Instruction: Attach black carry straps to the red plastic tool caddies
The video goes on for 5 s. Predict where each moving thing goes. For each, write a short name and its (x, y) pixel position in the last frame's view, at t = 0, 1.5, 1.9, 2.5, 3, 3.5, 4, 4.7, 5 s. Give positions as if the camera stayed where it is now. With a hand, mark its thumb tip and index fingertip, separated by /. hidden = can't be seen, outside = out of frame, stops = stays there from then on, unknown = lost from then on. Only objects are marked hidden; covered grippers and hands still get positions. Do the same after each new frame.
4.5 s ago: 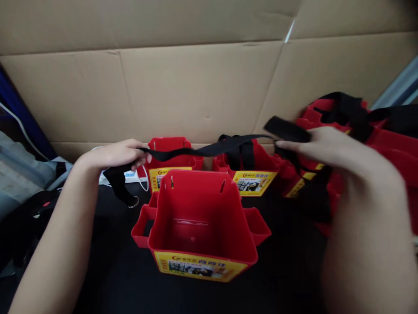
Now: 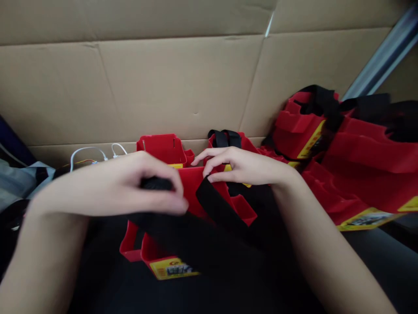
black carry strap: (219, 214) (200, 269) (205, 269) (207, 270) (208, 268) (207, 269) (191, 270) (191, 202) (188, 203)
red plastic tool caddy: (189, 222) hidden (201, 248) stops
left hand: (183, 191)/(174, 197) (173, 162)/(170, 172) (188, 175)/(179, 180) (173, 183)/(165, 192) (173, 184)/(172, 190) (180, 183)/(171, 190) (175, 190)/(169, 195) (179, 185)/(175, 193) (173, 194)/(176, 181)

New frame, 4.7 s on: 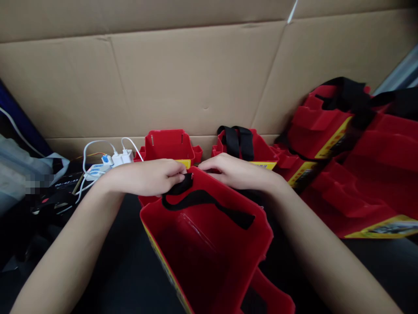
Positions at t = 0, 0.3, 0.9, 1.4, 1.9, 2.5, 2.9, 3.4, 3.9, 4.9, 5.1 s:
black carry strap: (199, 198) (196, 198) (173, 196) (184, 198) (151, 161) (192, 206) (196, 194) (176, 191) (175, 143) (201, 213) (180, 213)
red plastic tool caddy: (209, 244) (211, 243) (210, 243) (205, 239) (209, 232) (203, 227) (203, 227) (203, 225) stops
left hand: (188, 180)/(183, 188) (181, 189)/(184, 176) (143, 173)/(145, 174) (170, 166)/(171, 169) (95, 120)/(83, 131) (193, 192)/(193, 172) (193, 174)/(180, 180) (166, 140)/(167, 149) (155, 144)/(150, 154) (208, 186)/(203, 178) (198, 157)/(200, 149)
right hand: (203, 176)/(200, 186) (205, 178)/(204, 186) (208, 174)/(191, 171) (208, 172)/(192, 166) (213, 169)/(199, 166) (200, 167)/(200, 174) (203, 158)/(195, 154) (200, 158)/(192, 144) (208, 144)/(193, 135) (198, 153)/(197, 155) (194, 156)/(197, 158)

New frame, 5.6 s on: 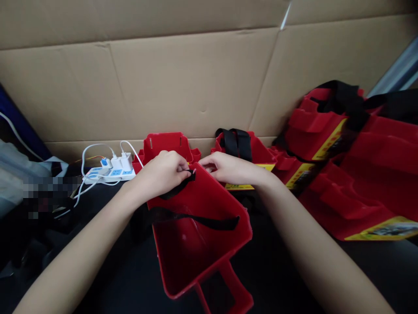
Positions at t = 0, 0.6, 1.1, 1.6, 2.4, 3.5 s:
black carry strap: (180, 215) (178, 215) (177, 222) (189, 195) (211, 212) (193, 170)
red plastic tool caddy: (198, 229) (197, 229) (199, 230) (200, 228) (199, 226) (165, 260)
left hand: (189, 173)/(185, 179) (193, 170)/(189, 172) (183, 176)/(179, 173) (178, 179)/(171, 185) (181, 180)/(193, 172) (148, 180)/(152, 178)
right hand: (205, 179)/(198, 180) (207, 173)/(206, 179) (209, 173)/(202, 173) (209, 170)/(203, 170) (221, 174)/(221, 176) (242, 147)/(224, 143)

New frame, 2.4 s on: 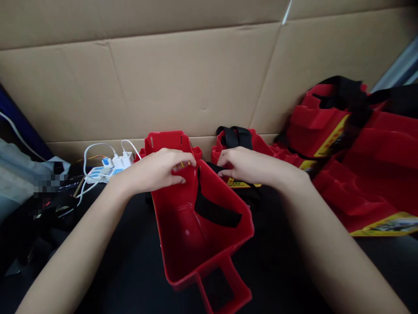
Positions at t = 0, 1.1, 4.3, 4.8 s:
black carry strap: (212, 209) (195, 168) (191, 224) (193, 219)
red plastic tool caddy: (201, 223) (169, 257) (187, 253) (187, 253)
left hand: (182, 178)/(194, 170) (150, 178)/(154, 177) (169, 153)/(180, 152) (179, 158)/(176, 161)
right hand: (223, 172)/(223, 174) (244, 145)/(226, 141) unknown

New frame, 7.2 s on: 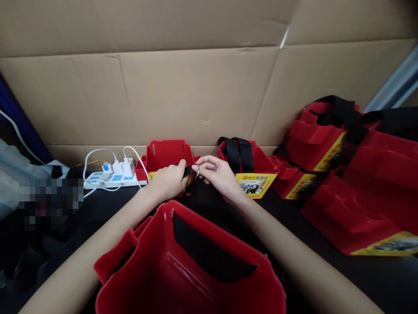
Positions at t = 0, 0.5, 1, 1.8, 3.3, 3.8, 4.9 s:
black carry strap: (196, 185) (196, 187) (197, 186) (195, 184) (203, 171) (201, 184) (212, 178)
left hand: (188, 174)/(184, 171) (193, 183)/(197, 172) (197, 171)/(198, 168) (194, 169)/(193, 167) (194, 168)/(195, 159) (191, 167)/(195, 157) (202, 181)/(208, 165)
right hand: (194, 165)/(198, 164) (193, 166)/(193, 165) (197, 168)/(199, 162) (194, 170)/(199, 170) (213, 146)/(213, 152) (193, 174)/(194, 165) (200, 170)/(200, 165)

